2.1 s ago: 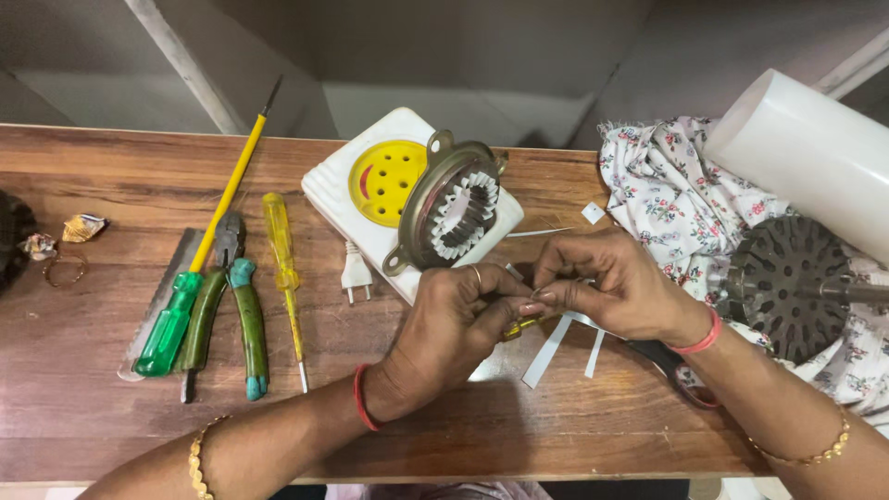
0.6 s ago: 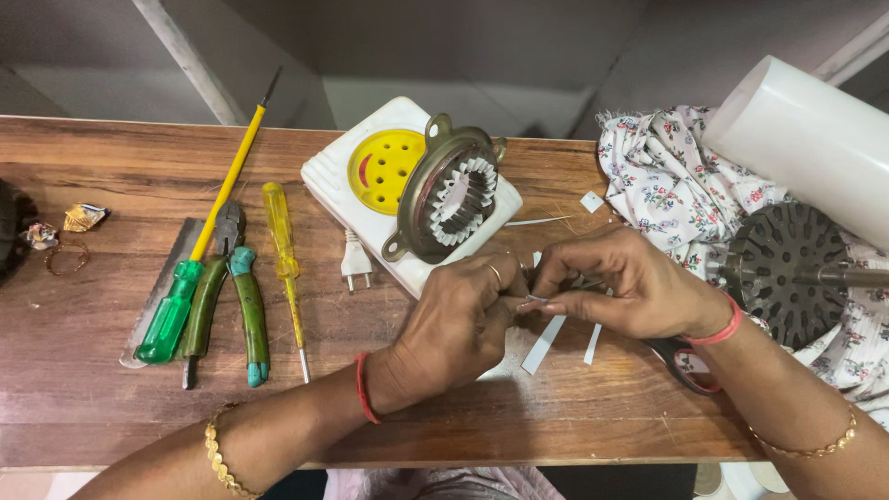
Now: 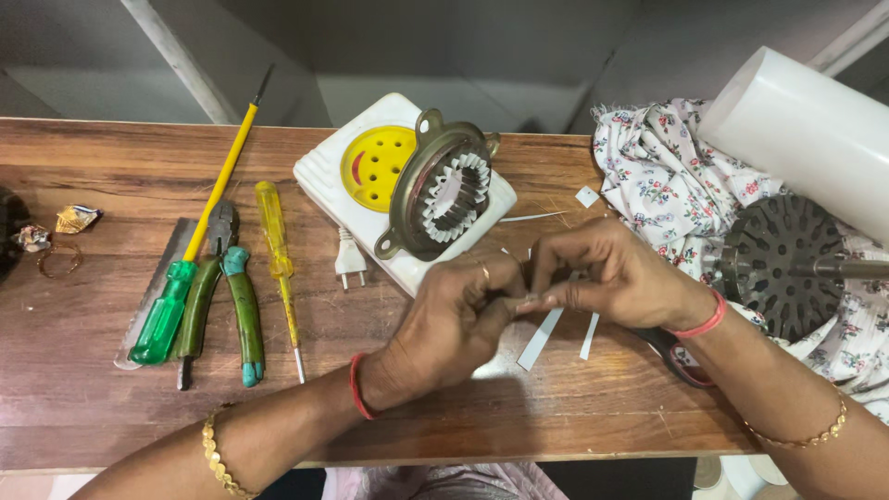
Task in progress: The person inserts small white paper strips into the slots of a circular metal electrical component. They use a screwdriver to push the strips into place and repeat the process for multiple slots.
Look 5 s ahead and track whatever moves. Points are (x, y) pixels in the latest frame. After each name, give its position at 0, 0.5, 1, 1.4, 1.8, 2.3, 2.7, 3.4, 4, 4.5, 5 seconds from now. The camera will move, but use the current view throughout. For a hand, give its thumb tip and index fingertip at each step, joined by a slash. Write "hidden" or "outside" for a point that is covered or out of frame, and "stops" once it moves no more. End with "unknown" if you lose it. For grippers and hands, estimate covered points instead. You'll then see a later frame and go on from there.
small white paper piece: (528, 282) (530, 268) (517, 282) (514, 290) (520, 275) (508, 301) (504, 302) (506, 314) (507, 324) (494, 316) (496, 315)
amber tester screwdriver: (510, 310) (510, 310) (510, 310) (510, 310) (510, 310) hidden hidden (577, 261) (607, 234) stops
red and black scissors: (656, 340) (656, 340) (656, 340) (656, 340) (656, 340) (656, 340) (656, 340) (656, 340) (612, 336) (684, 361) (661, 342)
left hand: (512, 303)/(515, 304) (512, 275)/(513, 273) (504, 275)/(513, 270) (503, 278)/(518, 273) (515, 281)/(514, 281) (511, 279)/(501, 281) (502, 286)/(504, 284) (491, 295)/(496, 287) (483, 321)/(498, 305) (481, 382)/(495, 334) (481, 386)/(485, 355)
right hand: (542, 306)/(541, 301) (534, 286)/(537, 275) (543, 290)/(540, 287) (534, 292)/(538, 294) (530, 289)/(540, 291) (524, 297)/(539, 298) (523, 299)/(537, 303) (630, 269)/(600, 238) (569, 304)/(560, 280) (604, 325)/(573, 299) (588, 337)/(548, 309)

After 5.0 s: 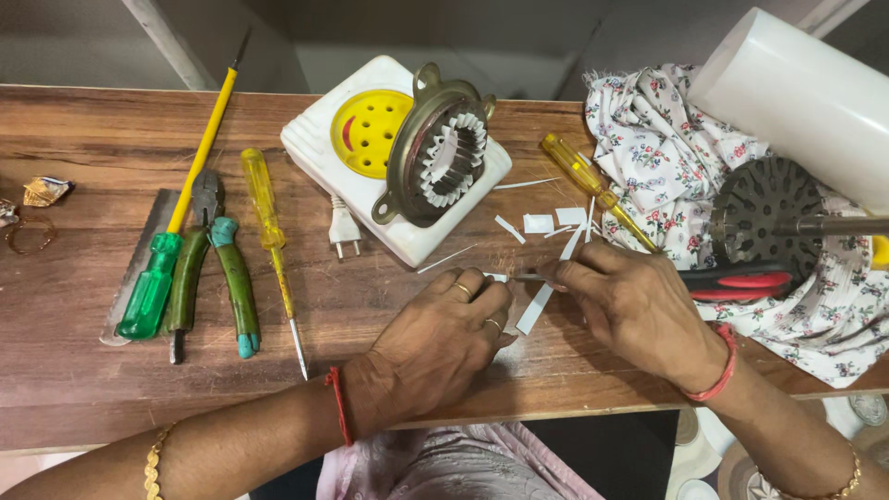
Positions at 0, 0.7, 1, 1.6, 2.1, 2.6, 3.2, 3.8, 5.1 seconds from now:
small white paper piece: (496, 278) (498, 277) (499, 275) (496, 262) (497, 262) (496, 261) (498, 262) stops
red and black scissors: (674, 282) (657, 278) (662, 280) (658, 278) (658, 275) (652, 277) (646, 271) (653, 273) (652, 267)
left hand: (483, 348)/(486, 318) (486, 364)/(485, 337) (485, 355)/(471, 337) (486, 345)/(471, 314) (498, 343)/(492, 287) (506, 348)/(480, 322) (510, 350)/(487, 316) (508, 347)/(502, 282) (509, 350)/(496, 303)
right hand: (587, 297)/(547, 270) (554, 305)/(529, 273) (564, 291)/(537, 269) (568, 296)/(532, 262) (566, 287)/(536, 256) (562, 286)/(535, 263) (564, 291)/(536, 268) (559, 291)/(538, 269) (557, 289)/(535, 256)

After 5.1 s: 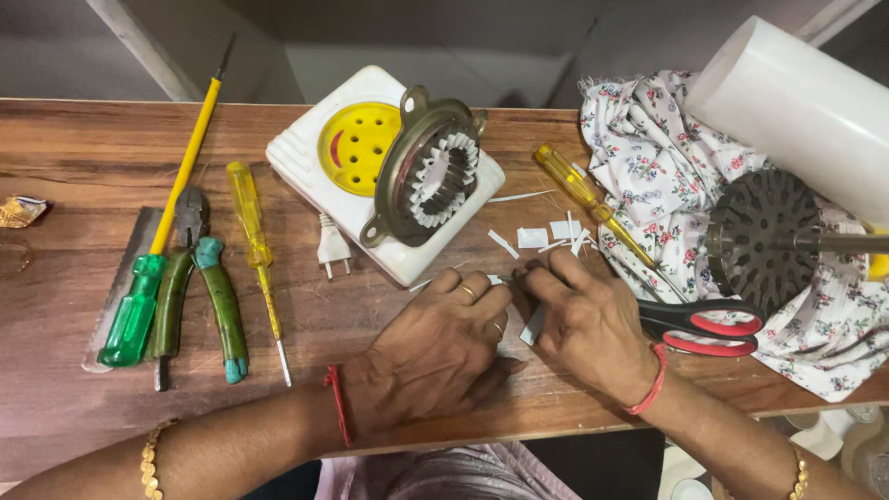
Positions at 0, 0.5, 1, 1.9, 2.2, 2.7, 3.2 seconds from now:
left hand: (502, 377)/(488, 327) (502, 362)/(494, 316) (488, 341)/(495, 265) (490, 345)/(480, 247) (502, 352)/(478, 257) (503, 362)/(480, 262) (502, 366)/(478, 277)
right hand: (551, 311)/(529, 278) (557, 313)/(534, 288) (554, 323)/(536, 300) (549, 317)/(526, 294) (546, 313)/(529, 296) (549, 317)/(527, 292) (555, 322)/(531, 300)

